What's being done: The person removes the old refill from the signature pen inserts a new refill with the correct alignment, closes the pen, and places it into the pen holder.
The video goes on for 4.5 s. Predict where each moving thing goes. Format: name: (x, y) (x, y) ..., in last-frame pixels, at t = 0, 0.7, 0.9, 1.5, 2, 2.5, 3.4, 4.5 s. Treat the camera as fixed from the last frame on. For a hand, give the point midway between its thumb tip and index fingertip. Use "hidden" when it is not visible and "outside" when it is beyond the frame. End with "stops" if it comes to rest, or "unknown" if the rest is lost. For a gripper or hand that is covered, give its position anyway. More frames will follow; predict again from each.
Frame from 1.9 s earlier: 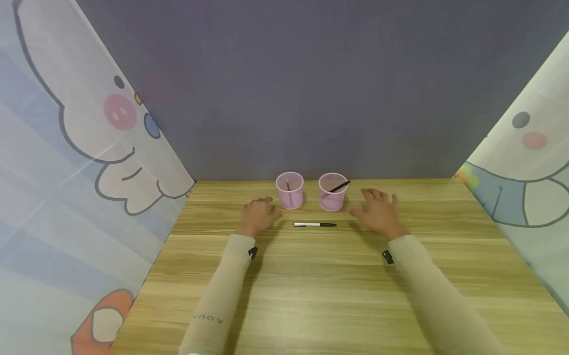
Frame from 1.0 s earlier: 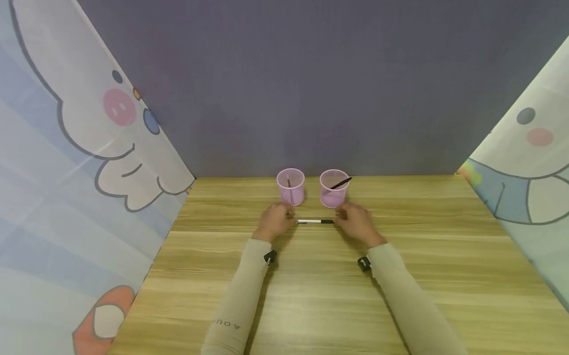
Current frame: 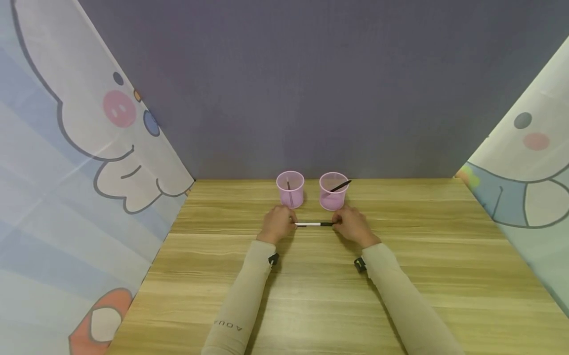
white pen barrel: (307, 225) (307, 225) (307, 225) (306, 221) (305, 212) (305, 208) stops
black pen grip with refill: (327, 224) (327, 225) (327, 226) (327, 222) (325, 214) (325, 208) stops
left hand: (296, 227) (295, 228) (295, 228) (294, 225) (292, 213) stops
right hand: (334, 228) (336, 229) (335, 229) (335, 225) (334, 217) (334, 212) stops

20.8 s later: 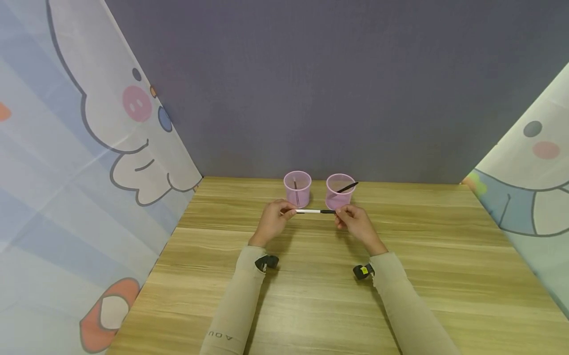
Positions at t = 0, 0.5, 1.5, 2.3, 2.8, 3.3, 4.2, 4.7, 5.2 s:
white pen barrel: (308, 211) (307, 210) (306, 210) (303, 209) (302, 210) (301, 210) stops

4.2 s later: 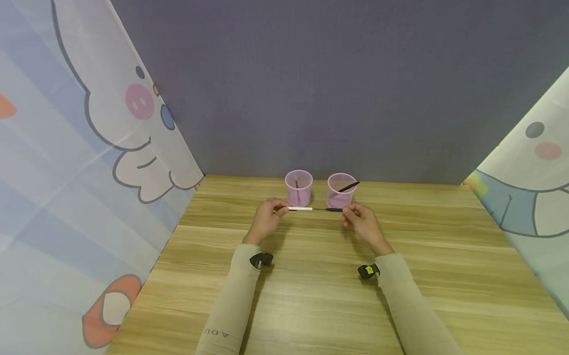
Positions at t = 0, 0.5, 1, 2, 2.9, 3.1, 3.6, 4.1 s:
white pen barrel: (300, 208) (299, 207) (298, 207) (298, 216) (299, 225) (299, 227) stops
left hand: (288, 210) (288, 209) (286, 209) (288, 217) (288, 229) stops

